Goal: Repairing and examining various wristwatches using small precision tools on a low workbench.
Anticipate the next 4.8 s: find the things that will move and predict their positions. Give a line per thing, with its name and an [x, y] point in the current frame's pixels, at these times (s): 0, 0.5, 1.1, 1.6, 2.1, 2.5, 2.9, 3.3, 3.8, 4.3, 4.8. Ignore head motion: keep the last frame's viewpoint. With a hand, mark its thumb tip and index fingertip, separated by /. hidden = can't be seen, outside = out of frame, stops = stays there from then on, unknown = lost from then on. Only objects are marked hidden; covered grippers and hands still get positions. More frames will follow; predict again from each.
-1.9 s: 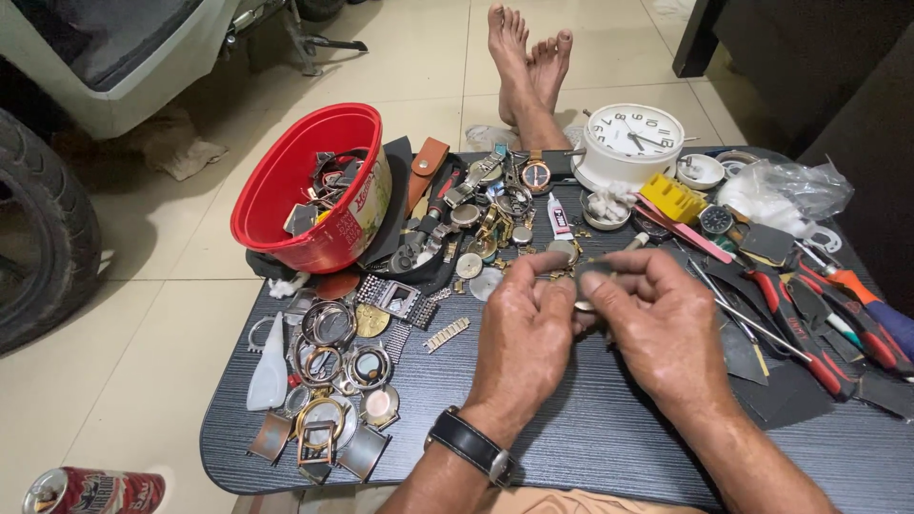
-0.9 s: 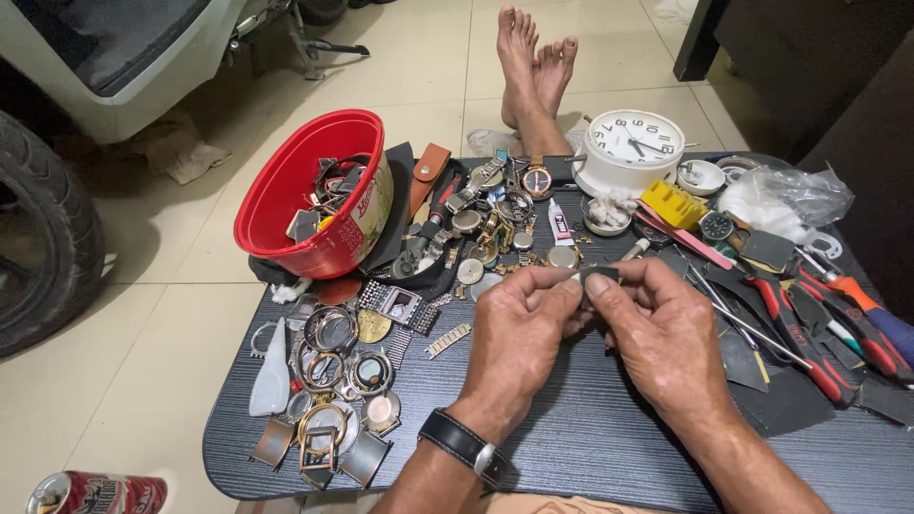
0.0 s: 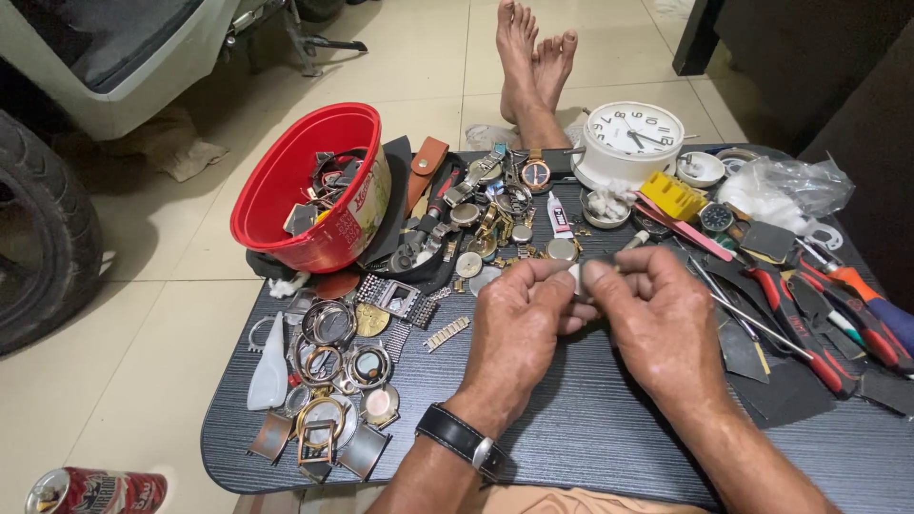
small round silver watch case back: [576, 278] [577, 280] [591, 285] [588, 284] [585, 284] [588, 287] [590, 292] [589, 287] stops
small piece of dark sandpaper with yellow backing: [598, 270] [603, 267] [611, 270] [611, 274] [606, 279] [612, 282] [611, 273] [614, 274] [607, 277] [612, 276] [616, 277]
left hand: [568, 284]/[578, 276] [563, 281]/[573, 274] [578, 290]/[586, 283] [581, 287]/[585, 294] [576, 296]/[574, 265] [579, 294]/[585, 291] [581, 299]/[590, 291] [579, 295]/[578, 283] [574, 293]/[577, 285] [577, 297]/[593, 287] [573, 297]/[579, 276]

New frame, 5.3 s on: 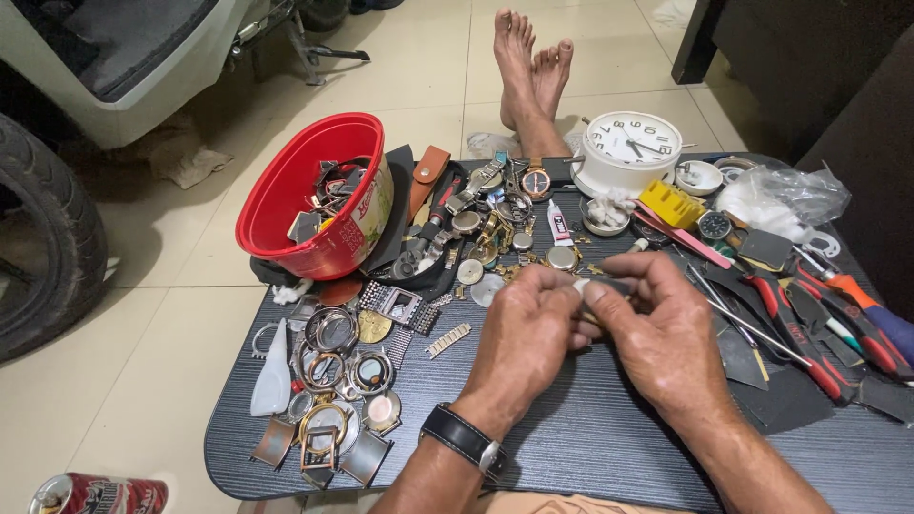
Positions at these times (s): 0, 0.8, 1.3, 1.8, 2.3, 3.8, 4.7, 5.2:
right hand: [596, 300]/[605, 269] [604, 290]/[613, 267] [592, 309]/[603, 265] [597, 296]/[604, 275] [595, 302]/[594, 281] [593, 297]/[601, 272] [602, 294]/[612, 267] [610, 287]/[615, 261]

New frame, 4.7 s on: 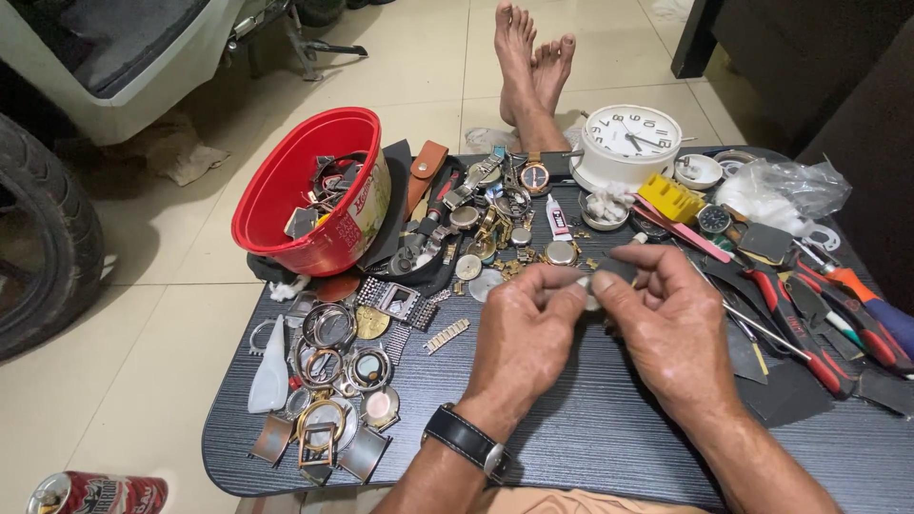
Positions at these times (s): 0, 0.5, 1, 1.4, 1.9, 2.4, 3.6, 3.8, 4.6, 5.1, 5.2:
small round silver watch case back: [587, 291] [576, 284] [575, 286] [569, 281] [570, 274] [578, 288] [576, 291] [583, 299] [584, 284] [595, 297] [590, 295]
small piece of dark sandpaper with yellow backing: [613, 273] [619, 277] [621, 267] [589, 271] [588, 287] [595, 285] [591, 284] [596, 280] [605, 279] stops
left hand: [576, 298]/[585, 288] [566, 287]/[570, 274] [563, 284]/[567, 274] [555, 276]/[562, 267] [553, 276]/[556, 260] [569, 291]/[572, 269] [561, 286]/[556, 257] [568, 295]/[565, 262] [573, 297]/[584, 272] [582, 297]/[590, 299] [579, 295]/[585, 293]
right hand: [602, 287]/[612, 260] [610, 280]/[615, 253] [615, 283]/[630, 249] [592, 307]/[575, 290] [587, 297]/[591, 280] [593, 289]/[600, 268] [591, 297]/[600, 267] [597, 292]/[606, 264] [605, 286]/[614, 259] [610, 281]/[620, 258] [604, 285]/[616, 259]

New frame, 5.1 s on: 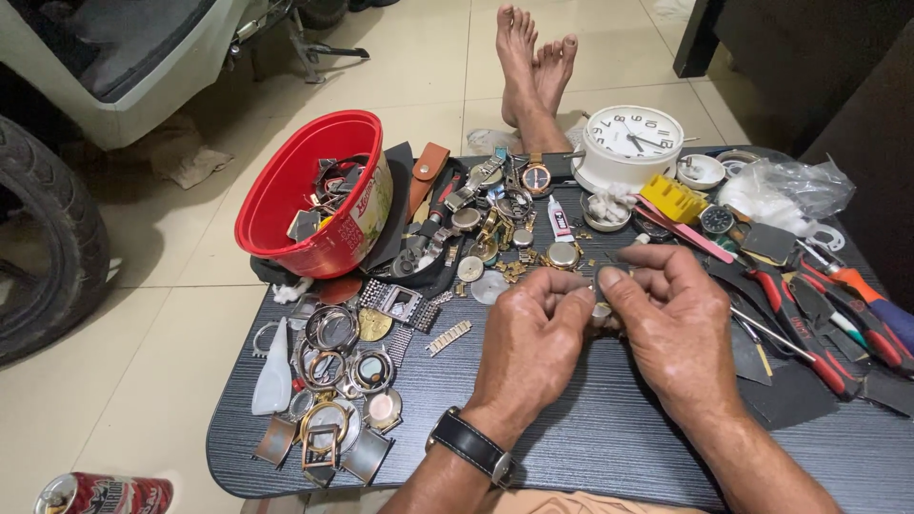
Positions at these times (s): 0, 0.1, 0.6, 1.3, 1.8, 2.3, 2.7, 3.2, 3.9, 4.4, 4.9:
small round silver watch case back: [596, 300] [590, 298] [580, 289] [578, 290] [591, 296] [593, 302] [586, 292] [589, 294] [587, 291] [592, 296] [582, 289]
left hand: [583, 299]/[590, 302] [580, 298]/[585, 295] [573, 294]/[577, 289] [572, 298]/[576, 282] [592, 308]/[590, 297] [585, 303]/[590, 298] [581, 299]/[582, 294] [580, 303]/[590, 290] [586, 310]/[590, 295] [587, 312]/[593, 301] [584, 306]/[584, 290]
right hand: [611, 284]/[620, 261] [604, 288]/[616, 262] [598, 294]/[607, 269] [597, 298]/[608, 267] [612, 295]/[619, 259] [608, 288]/[620, 264] [605, 290]/[615, 264] [608, 286]/[617, 264] [609, 290]/[610, 263] [611, 285]/[635, 254] [605, 287]/[606, 275]

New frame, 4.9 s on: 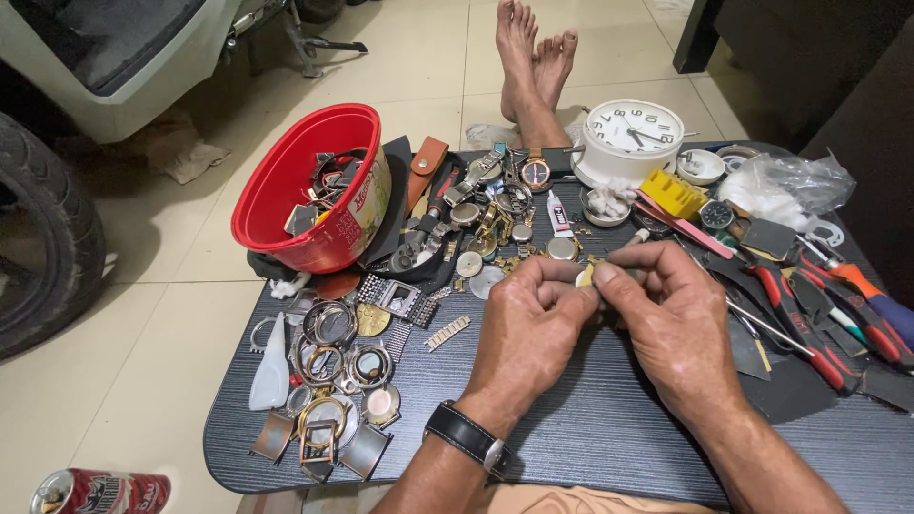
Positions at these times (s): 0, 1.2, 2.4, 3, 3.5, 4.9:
small round silver watch case back: [583, 281] [586, 285] [584, 290] [588, 295] [596, 299] [589, 292]
left hand: [585, 297]/[585, 282] [586, 294]/[589, 286] [575, 292]/[581, 286] [580, 295]/[586, 295] [583, 300]/[591, 300] [584, 298]/[592, 289]
right hand: [606, 279]/[607, 267] [608, 277]/[632, 245] [608, 280]/[618, 268] stops

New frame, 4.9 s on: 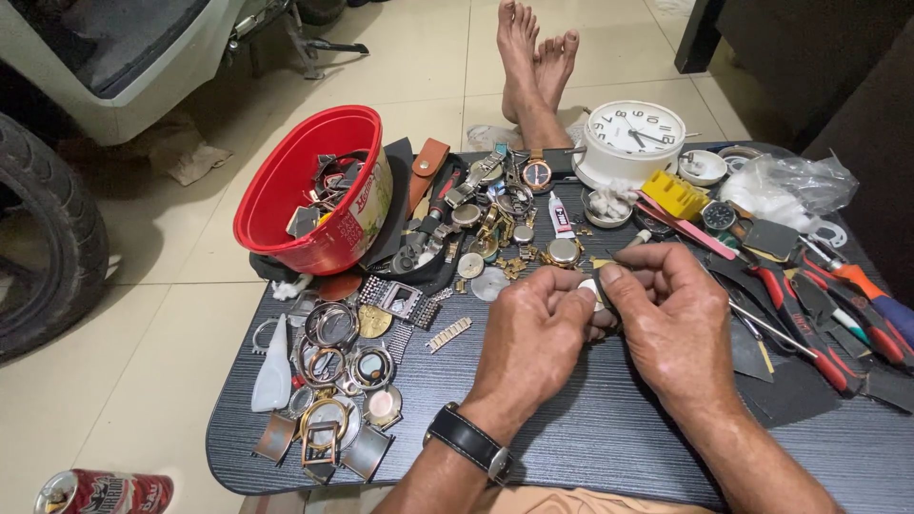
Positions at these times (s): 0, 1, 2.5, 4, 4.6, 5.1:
small round silver watch case back: [590, 294] [586, 293] [587, 297] [573, 280] [578, 282] [586, 294]
left hand: [585, 301]/[593, 292] [578, 297]/[589, 291] [577, 297]/[585, 297] [566, 281]/[569, 279] [574, 284]/[575, 283] [579, 295]/[585, 287]
right hand: [612, 278]/[619, 266] [607, 281]/[613, 269] [601, 283]/[609, 269] [596, 288]/[602, 277] [621, 271]/[628, 259] [605, 278]/[613, 268]

